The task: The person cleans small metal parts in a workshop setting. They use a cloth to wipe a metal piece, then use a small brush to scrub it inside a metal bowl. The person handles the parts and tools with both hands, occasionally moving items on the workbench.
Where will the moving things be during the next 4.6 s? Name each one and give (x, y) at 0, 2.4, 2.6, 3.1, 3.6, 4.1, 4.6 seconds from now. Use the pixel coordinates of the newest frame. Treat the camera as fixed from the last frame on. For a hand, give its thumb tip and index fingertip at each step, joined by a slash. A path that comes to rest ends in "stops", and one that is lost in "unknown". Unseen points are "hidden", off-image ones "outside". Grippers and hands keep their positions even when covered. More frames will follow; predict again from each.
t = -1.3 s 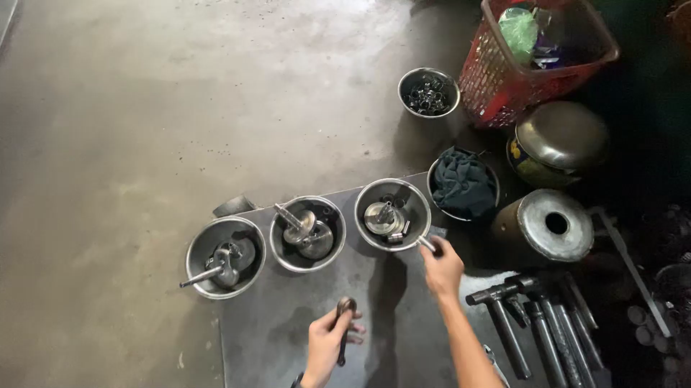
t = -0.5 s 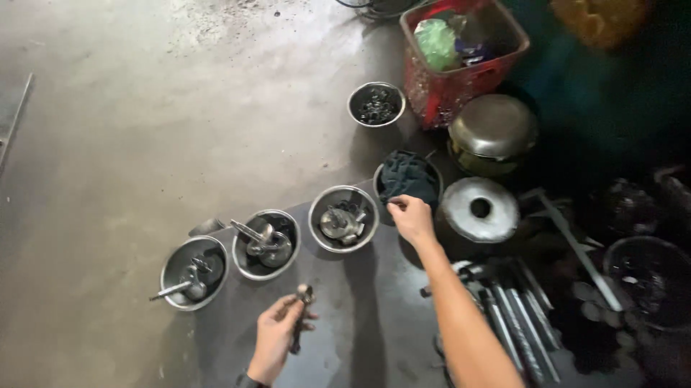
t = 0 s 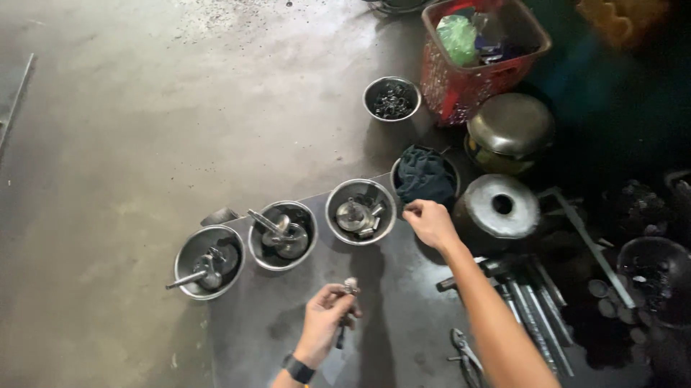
steel connecting rod: (347, 311) (362, 180) stops
shallow steel dish: (511, 126) (530, 118) (526, 123) (534, 102) (438, 301) (415, 293) (415, 293)
small metal bearing cage: hidden hidden hidden hidden (312, 325) (320, 308) (354, 304)
right hand: (406, 211)/(407, 207) (561, 153)/(563, 151) (553, 153)/(556, 152) (537, 125)/(536, 128) (461, 351)/(466, 339) (458, 327)/(463, 327) (631, 347)/(648, 352)

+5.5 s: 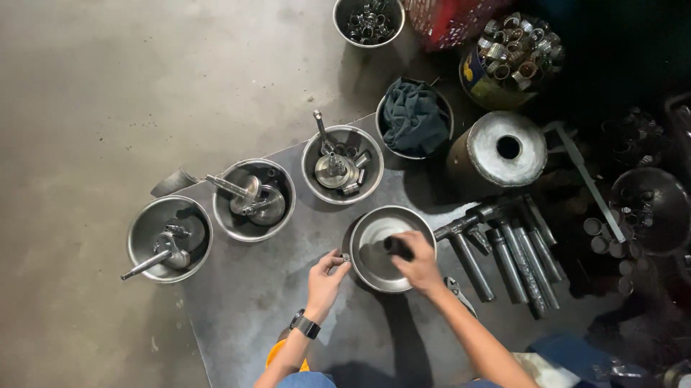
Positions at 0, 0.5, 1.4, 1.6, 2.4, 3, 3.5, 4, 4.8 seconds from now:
small black cylindrical container: (396, 247) (369, 243) (375, 244) (386, 243) (490, 238) hidden hidden hidden hidden
metal pliers: (459, 295) (459, 295) (459, 295) (459, 295) (459, 295) (459, 295) (453, 300) (417, 313) (466, 169)
left hand: (347, 264)/(346, 262) (339, 264)/(340, 261) (343, 264)/(345, 262) (340, 262)/(342, 260) (420, 282)/(429, 257) (391, 288)/(393, 277) (379, 276)/(381, 272) (370, 263)/(373, 258) (374, 148)/(362, 152)
right hand: (394, 259)/(395, 236) (373, 257)/(367, 235) (380, 256)/(376, 235) (387, 254)/(384, 234) (481, 249)/(494, 221) (610, 270)/(632, 265) (450, 319)/(461, 296) (427, 311)/(423, 299) (450, 178)/(449, 170)

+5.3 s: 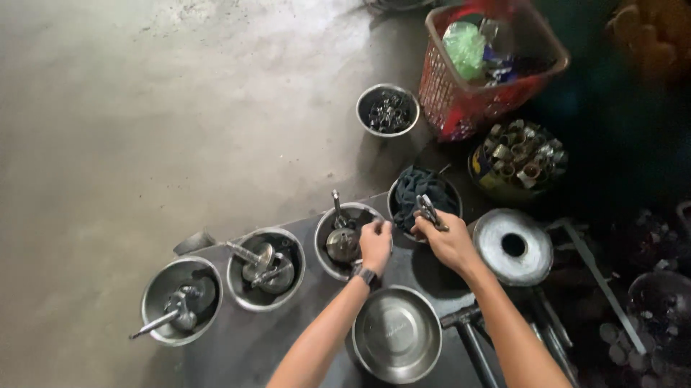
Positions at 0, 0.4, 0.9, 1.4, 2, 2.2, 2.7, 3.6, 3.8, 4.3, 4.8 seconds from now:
metal pliers: (432, 213) (388, 237) (378, 245) (384, 252) stops
small metal bearing cage: hidden (353, 243) (364, 239) stops
left hand: (386, 221)/(386, 228) (354, 251)/(351, 239) (363, 248)/(362, 231) (359, 238)/(371, 236) (356, 239)/(364, 237) (357, 237)/(366, 234) stops
right hand: (419, 217)/(415, 218) (391, 246)/(397, 242) (383, 258)/(390, 254) (391, 266)/(394, 259) (388, 262)/(393, 259) (383, 263)/(387, 261) (388, 264)/(389, 261) (388, 263)/(385, 257) (390, 264)/(390, 259) stops

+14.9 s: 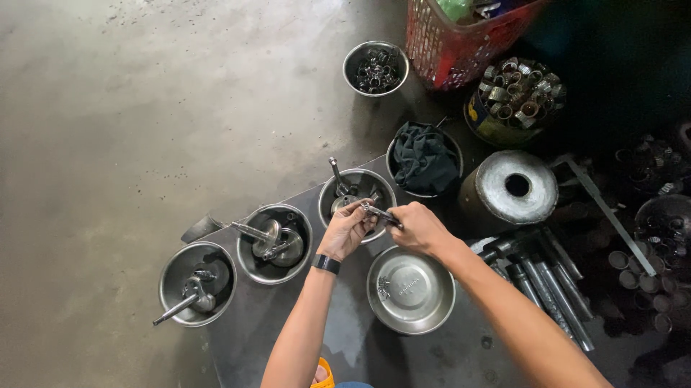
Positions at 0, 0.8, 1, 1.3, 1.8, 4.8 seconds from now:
metal pliers: (387, 217) (386, 215) (387, 216) (387, 210) (411, 183) (539, 387)
left hand: (362, 208)/(370, 203) (360, 206)/(366, 203) (361, 206)/(368, 202) (361, 206)/(368, 202) (360, 179)/(361, 176) (436, 64)/(451, 60)
right hand: (390, 227)/(392, 224) (391, 224)/(394, 220) (393, 227)/(393, 223) (397, 221)/(396, 215) (404, 199)/(412, 200) outside

